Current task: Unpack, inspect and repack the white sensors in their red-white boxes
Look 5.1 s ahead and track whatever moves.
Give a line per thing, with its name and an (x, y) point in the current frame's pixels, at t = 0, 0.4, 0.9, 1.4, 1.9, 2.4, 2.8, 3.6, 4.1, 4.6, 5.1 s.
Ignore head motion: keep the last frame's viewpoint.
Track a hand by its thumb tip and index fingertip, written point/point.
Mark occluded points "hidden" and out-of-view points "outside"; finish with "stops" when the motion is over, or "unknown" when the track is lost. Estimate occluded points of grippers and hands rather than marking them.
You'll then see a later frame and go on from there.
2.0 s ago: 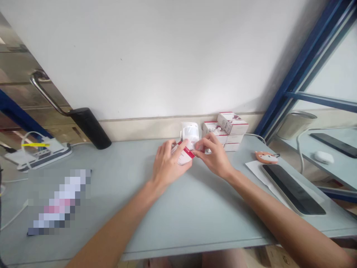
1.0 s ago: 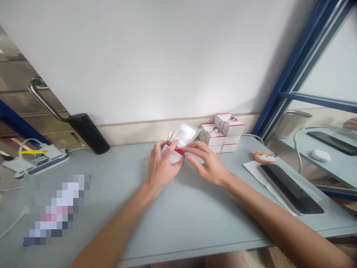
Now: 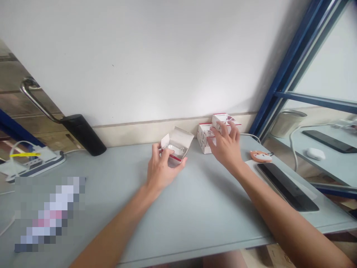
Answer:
red-white sensor box: (177, 151) (179, 154) (181, 155) (180, 155) (185, 152) (186, 156) (183, 155) (177, 154) (180, 160) (187, 160) (186, 161)
small white mounting bracket: hidden (211, 135) (182, 148) (182, 152) (183, 157) (187, 156) (188, 156) (181, 151) hidden hidden hidden
left hand: (182, 158)/(172, 155) (179, 157)/(175, 151) (180, 158)/(180, 151) (176, 156)/(179, 147) (179, 161)/(180, 155) (183, 161)/(184, 155) (186, 160)/(184, 158) (182, 156)/(178, 156) (180, 154)/(173, 149) (183, 155)/(180, 151) (182, 156)/(178, 146)
right hand: (211, 137)/(208, 129) (206, 135)/(205, 131) (190, 154)/(185, 148) (190, 152)/(180, 148) (211, 136)/(212, 129) (197, 144)/(193, 145) (191, 148)/(194, 147) (189, 150)/(183, 147) (189, 150)/(184, 149) (191, 146)/(191, 143) (191, 149)/(191, 150)

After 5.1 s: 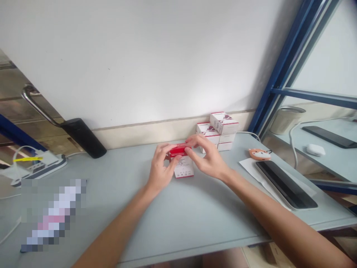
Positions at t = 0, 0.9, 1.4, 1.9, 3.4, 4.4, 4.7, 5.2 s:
red-white sensor box: (182, 162) (167, 157) (145, 146) (147, 149) stops
red-white sensor box: (208, 132) (208, 132) (208, 132) (208, 132) (187, 161) (175, 159) (175, 157) (178, 157)
left hand: (179, 156)/(175, 146) (156, 153)/(158, 148) (139, 151)/(144, 146) (146, 150)/(146, 146) (190, 171)/(177, 151) (183, 162)/(175, 155) (182, 162)/(175, 153) (183, 162)/(177, 156)
right hand: (188, 149)/(188, 150) (178, 171)/(172, 157) (153, 160)/(144, 154) (171, 152)/(169, 140) (195, 139)/(194, 151) (190, 152)/(180, 153) (185, 152)/(187, 149) (209, 142)/(206, 141)

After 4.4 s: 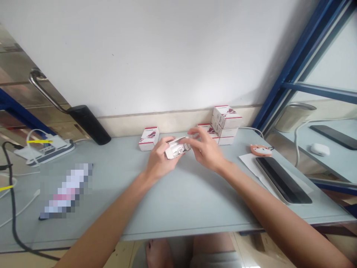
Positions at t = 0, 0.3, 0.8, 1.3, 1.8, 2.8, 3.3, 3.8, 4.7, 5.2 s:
red-white sensor box: (175, 150) (176, 147) (178, 147) (176, 147) (171, 143) (175, 143) (178, 148) (175, 144) (171, 139) (172, 139)
clear plastic bag: hidden hidden hidden hidden hidden hidden hidden (180, 144) (211, 125) (204, 128)
left hand: (183, 153)/(175, 145) (182, 152)/(175, 143) (183, 153)/(177, 147) (179, 150)/(178, 146) (176, 148)/(172, 140) (177, 149)/(173, 142) (181, 153)/(180, 151) unknown
right hand: (191, 144)/(180, 144) (186, 143)/(187, 141) (210, 135)/(208, 134) (192, 142)/(186, 140) (198, 133)/(193, 131) (206, 133)/(197, 131) (187, 142)/(187, 141) (188, 141)/(187, 142) (236, 118)/(234, 121) (224, 121)/(223, 125)

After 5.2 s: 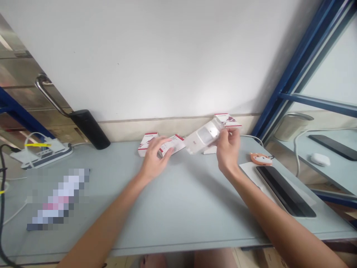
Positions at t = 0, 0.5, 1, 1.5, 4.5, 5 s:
white motion sensor with antenna: (203, 137) (181, 151) (180, 162) (176, 159) (172, 159) (171, 159)
clear plastic bag: (205, 136) (186, 145) (163, 130) (174, 132) hidden hidden
left hand: (171, 147)/(171, 140) (172, 146)/(180, 143) (179, 156)/(185, 151) (173, 151)/(183, 149) (165, 153)/(177, 151) (165, 153)/(176, 151)
right hand: (224, 129)/(223, 132) (195, 140)/(197, 141) (174, 122)/(173, 123) (183, 130)/(182, 128) unknown

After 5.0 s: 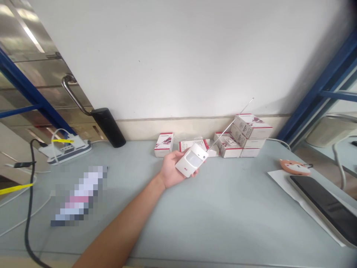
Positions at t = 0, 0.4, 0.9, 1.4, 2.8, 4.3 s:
white motion sensor with antenna: (192, 160) (192, 158) (197, 164) (193, 161) (178, 150) (190, 150)
clear plastic bag: hidden hidden hidden hidden (209, 139) (199, 141)
left hand: (185, 153)/(197, 152) (185, 153)/(196, 149) (190, 155)/(202, 150) (186, 153)/(199, 151) (174, 142)/(184, 142) (189, 150)/(196, 141)

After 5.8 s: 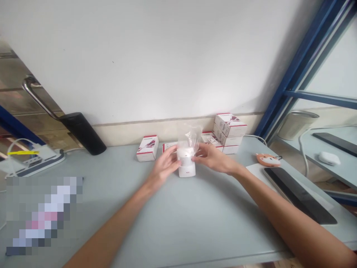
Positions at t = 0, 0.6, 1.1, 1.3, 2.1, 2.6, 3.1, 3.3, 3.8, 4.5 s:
white motion sensor with antenna: (186, 162) (186, 159) (187, 159) (188, 160) (169, 149) (169, 149) (177, 150) (179, 150) (180, 156) (180, 151)
clear plastic bag: (188, 147) (189, 151) (189, 158) (189, 160) (169, 149) (169, 149) (177, 150) (178, 150) (180, 156) (180, 151)
left hand: (182, 161)/(180, 147) (185, 164)/(181, 148) (188, 170)/(186, 152) (189, 170)/(187, 156) (166, 147)/(167, 143) (167, 146)/(166, 142) (180, 160)/(165, 136) (180, 161)/(170, 145) (174, 149)/(178, 158) (167, 144)/(174, 154)
right hand: (192, 158)/(187, 150) (191, 168)/(189, 161) (191, 174)/(187, 166) (190, 177)/(186, 164) (189, 149)/(189, 147) (190, 147)/(187, 144) (190, 151)/(189, 151) (192, 148)/(192, 151) (194, 146)/(196, 154) (194, 145)/(197, 153)

